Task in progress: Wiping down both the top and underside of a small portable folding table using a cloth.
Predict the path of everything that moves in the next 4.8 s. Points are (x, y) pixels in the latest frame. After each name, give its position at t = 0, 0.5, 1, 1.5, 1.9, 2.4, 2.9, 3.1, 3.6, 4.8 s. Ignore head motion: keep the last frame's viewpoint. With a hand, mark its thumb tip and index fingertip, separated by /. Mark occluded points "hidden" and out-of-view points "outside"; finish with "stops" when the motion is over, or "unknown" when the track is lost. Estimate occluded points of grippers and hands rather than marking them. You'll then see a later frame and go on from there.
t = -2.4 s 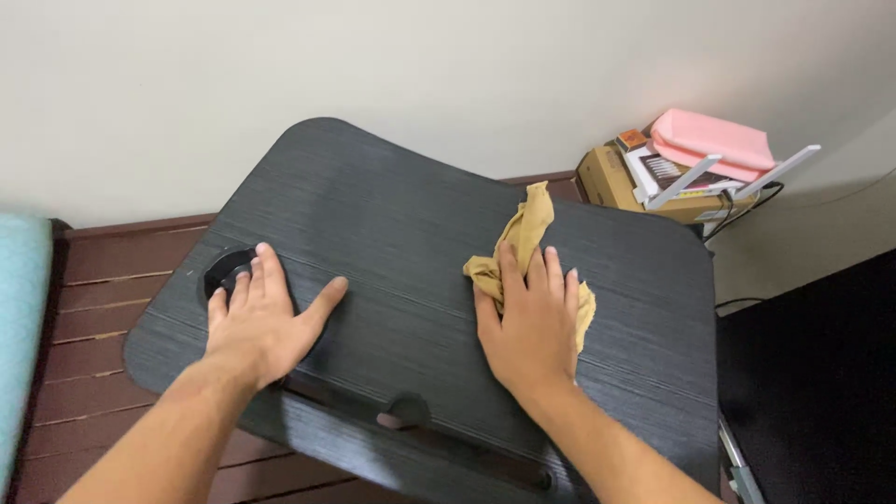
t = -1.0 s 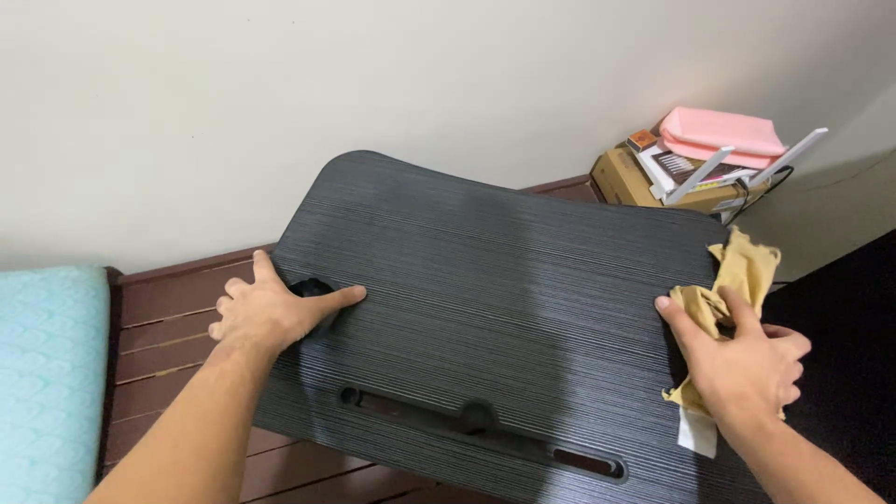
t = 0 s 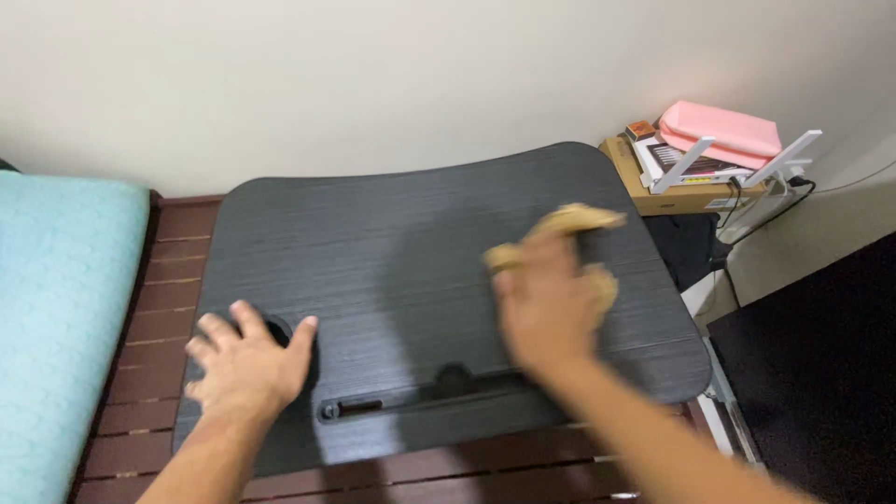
yellow cloth: (557, 252) (527, 296) (407, 330) (561, 323) (375, 357) (339, 430) (242, 433) (417, 403) (462, 386) (655, 353)
left hand: (309, 322)/(234, 304) (343, 342)/(269, 311) (334, 362)/(282, 317) (320, 382)/(264, 326) (308, 371)/(285, 321) (281, 389)/(252, 325) (200, 456)/(199, 379) (211, 456)/(211, 376) (377, 373)/(326, 327) (423, 369)/(351, 320)
right hand: (505, 276)/(532, 237) (532, 341)/(536, 289) (351, 388)/(359, 332) (499, 363)/(535, 312) (314, 409)/(326, 356) outside/(301, 489) outside/(222, 475) (454, 458)/(425, 420) (462, 461)/(432, 403) (710, 325)/(675, 325)

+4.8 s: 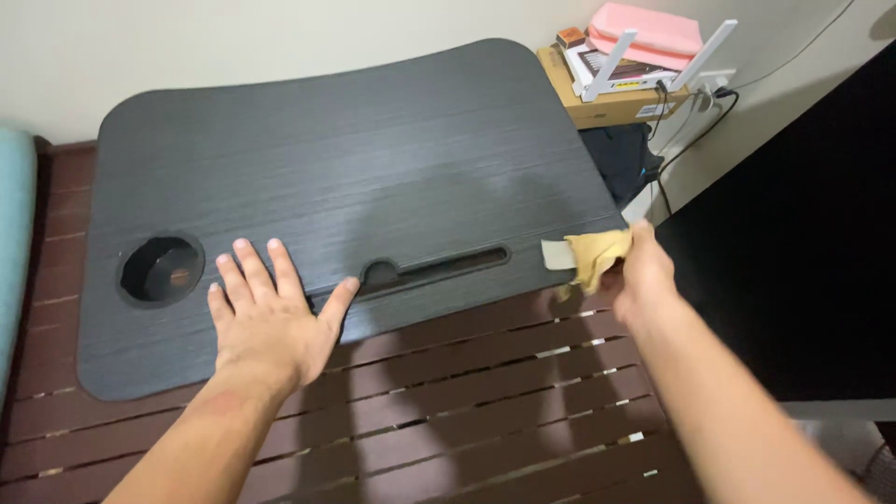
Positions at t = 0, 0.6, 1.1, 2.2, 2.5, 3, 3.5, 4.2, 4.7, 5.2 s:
yellow cloth: (591, 258) (488, 320) (295, 386) (448, 356) (285, 407) (401, 354) (446, 338) (456, 350) (397, 400) (341, 358)
left hand: (349, 281)/(267, 241) (256, 336)/(182, 273) (252, 360)/(175, 300) (242, 358)/(173, 295) (200, 373)/(166, 304) (189, 370)/(160, 302) (192, 358)/(166, 296) (336, 300)/(348, 349) (365, 324)/(382, 315) (314, 275)/(318, 313)
right hand: (639, 222)/(609, 228) (528, 303)/(505, 284) (339, 333)/(298, 314) (467, 332)/(438, 305) (320, 364)/(273, 349) (424, 334)/(395, 322) (474, 307)/(435, 302) (465, 305)/(442, 314) (364, 396)/(365, 308) (407, 306)/(391, 332)

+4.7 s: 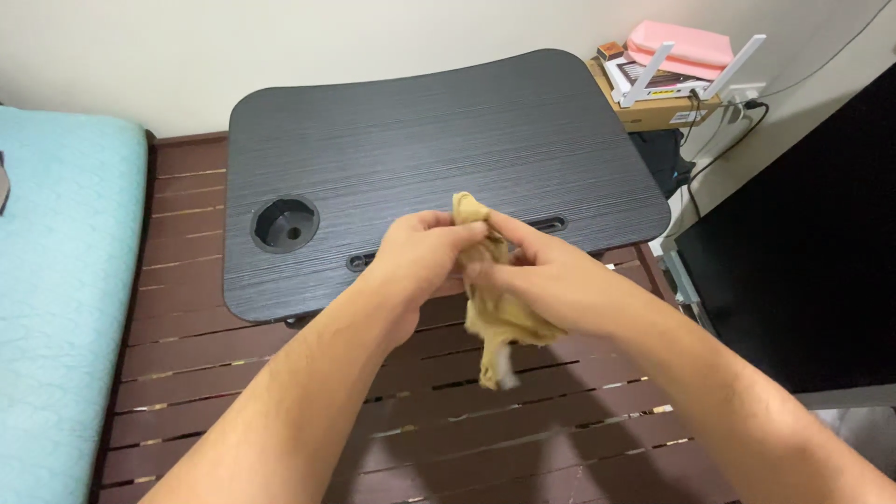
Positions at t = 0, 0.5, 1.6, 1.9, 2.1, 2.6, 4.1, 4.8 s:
yellow cloth: (493, 287) (455, 249) (459, 259) (471, 252) (483, 253) (479, 243) (431, 182) (423, 185)
left hand: (474, 224)/(479, 228) (442, 185)/(431, 225) (456, 193)/(470, 210) (429, 189)/(440, 207) (434, 200)/(441, 204) (414, 218)/(430, 215) (344, 141)/(354, 115) (329, 151)/(330, 128)
right hand: (475, 273)/(466, 223) (512, 205)/(495, 228) (489, 220)/(477, 238) (521, 190)/(502, 201) (524, 187)/(506, 193) (523, 194)/(497, 165) (521, 133)/(508, 114) (503, 116)/(484, 99)

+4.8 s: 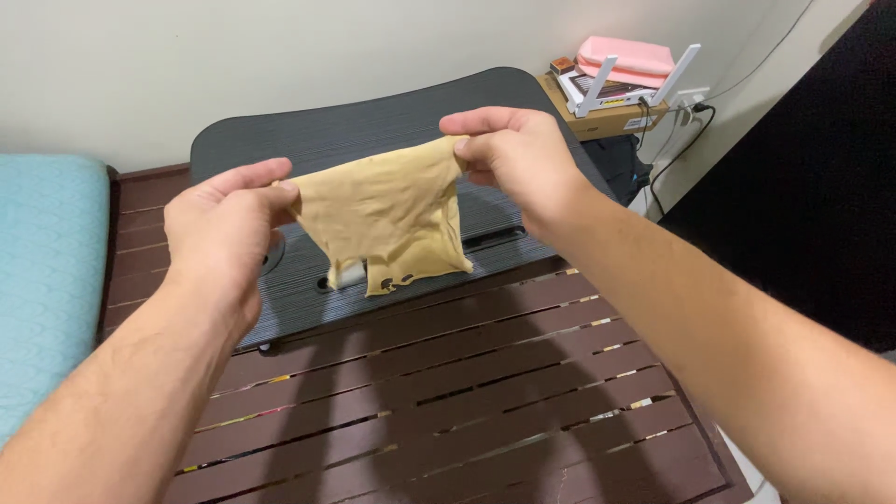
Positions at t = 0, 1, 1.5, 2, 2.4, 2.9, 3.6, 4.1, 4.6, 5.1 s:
yellow cloth: (389, 217) (368, 235) (359, 210) (490, 187) (406, 217) (281, 271) (521, 258) (498, 258) (571, 178) (565, 224)
left hand: (289, 191)/(290, 167) (298, 274)/(300, 279) (264, 205)/(260, 204) (295, 239)/(252, 207) (287, 263)/(259, 218) (213, 317)/(206, 254) (203, 337)/(209, 269) (392, 257)/(341, 220) (420, 270)/(358, 224) (417, 274)/(353, 228)
right hand: (463, 145)/(443, 129) (434, 227)/(432, 229) (318, 203)/(334, 161) (464, 213)/(456, 172) (355, 224)/(390, 181) (223, 310)/(235, 247) (478, 278)/(479, 241) (461, 286)/(472, 238) (536, 170)/(574, 142) (531, 238)/(546, 195)

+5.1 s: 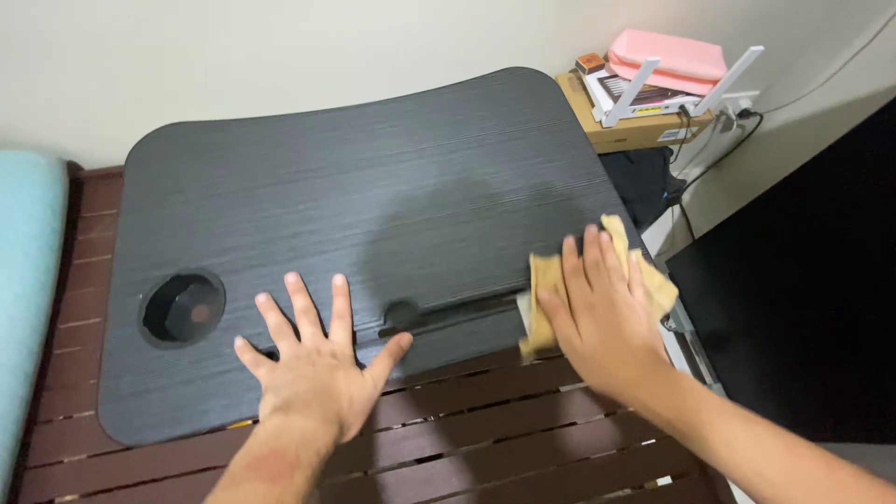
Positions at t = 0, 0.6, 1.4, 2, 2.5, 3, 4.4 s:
black folding lap table: (361, 238) (361, 238) (361, 222) (403, 273) (398, 249) (381, 230) (400, 233)
yellow cloth: (591, 287) (530, 218) (496, 282) (498, 208) (575, 157) (647, 278) (651, 236)
left hand: (404, 340)/(331, 277) (405, 345)/(329, 278) (301, 348)/(325, 265) (294, 269)/(327, 240) (323, 263)/(321, 142) (307, 237)/(301, 108) (370, 194)/(316, 159)
right hand: (547, 302)/(569, 247) (488, 223)/(514, 176) (483, 294)/(446, 253) (555, 203)/(503, 192) (558, 209)/(549, 118) (676, 312)/(695, 208) (657, 222)/(676, 193)

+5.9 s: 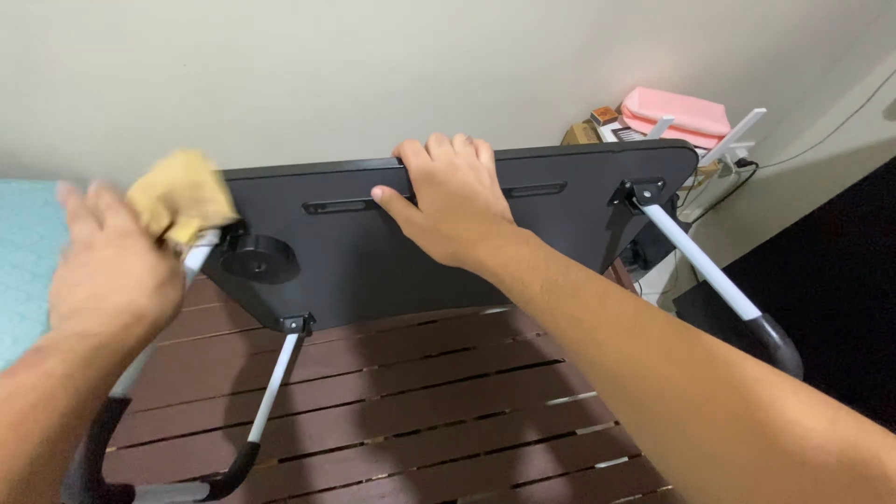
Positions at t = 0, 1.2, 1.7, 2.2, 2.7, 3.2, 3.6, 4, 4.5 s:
black folding lap table: (434, 238) (433, 245) (420, 261) (421, 282) (428, 285) (416, 291) (411, 286) (406, 234) (410, 272)
yellow cloth: (179, 200) hidden (413, 243) (428, 266) (442, 288) (492, 288) (508, 302) (505, 312) (518, 365)
left hand: (169, 240)/(90, 186) (202, 342)/(168, 334) (408, 245)/(415, 240) (381, 259)/(377, 251) (345, 235)/(357, 281) (345, 262)/(358, 274) (334, 265)/(337, 269) (338, 305)/(338, 281) (371, 366)/(372, 345)
right hand: (379, 193)/(401, 163) (370, 221)/(416, 161) (379, 278)/(363, 168) (385, 314)/(370, 256) (423, 291)/(450, 288) (494, 236)/(473, 260) (519, 255)/(489, 261) (512, 275)/(493, 274) (519, 332)/(507, 331)

